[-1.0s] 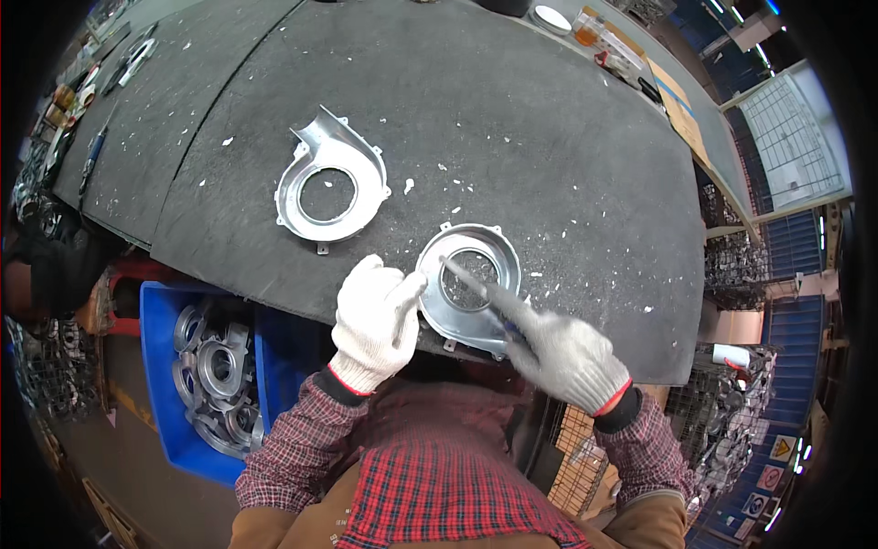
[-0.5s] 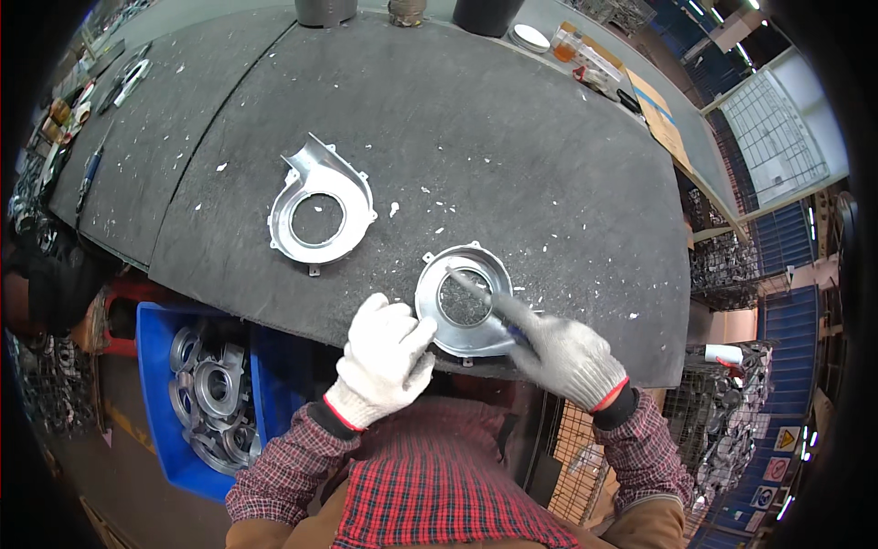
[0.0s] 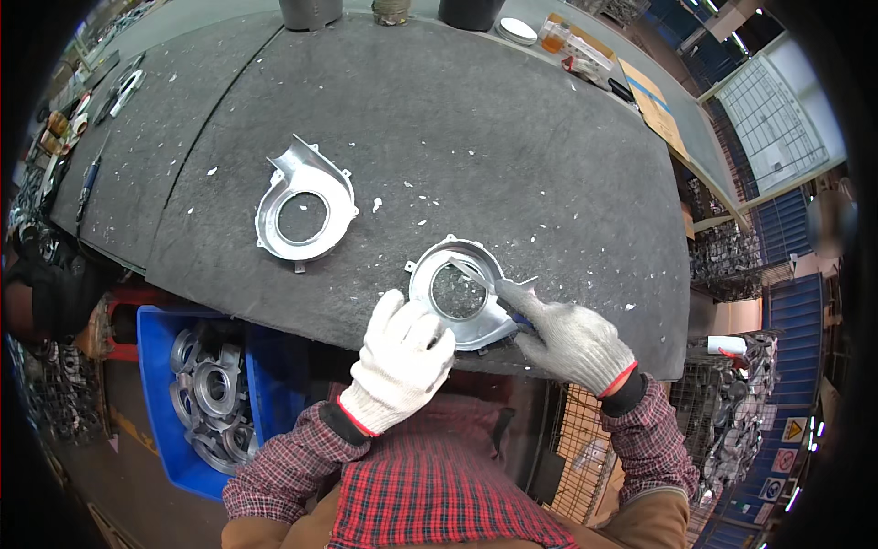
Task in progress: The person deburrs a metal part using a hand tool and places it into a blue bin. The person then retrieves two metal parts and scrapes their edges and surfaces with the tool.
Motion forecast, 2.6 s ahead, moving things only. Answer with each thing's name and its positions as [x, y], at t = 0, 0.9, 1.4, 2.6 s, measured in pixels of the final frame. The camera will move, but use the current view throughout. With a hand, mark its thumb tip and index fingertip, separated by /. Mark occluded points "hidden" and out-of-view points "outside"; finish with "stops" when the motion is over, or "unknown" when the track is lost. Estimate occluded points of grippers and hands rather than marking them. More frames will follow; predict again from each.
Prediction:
silver cast metal housing: [461, 292] [473, 298] [489, 238] [491, 214]
blue-handled deburring tool: [491, 291] [541, 330] [593, 355] [511, 248]
left hand: [442, 356]/[451, 336] [450, 354]/[456, 347] [452, 265]/[451, 255] [472, 205]/[485, 174]
right hand: [522, 334]/[502, 282] [567, 367]/[553, 321] [586, 382]/[589, 315] [528, 309]/[530, 246]

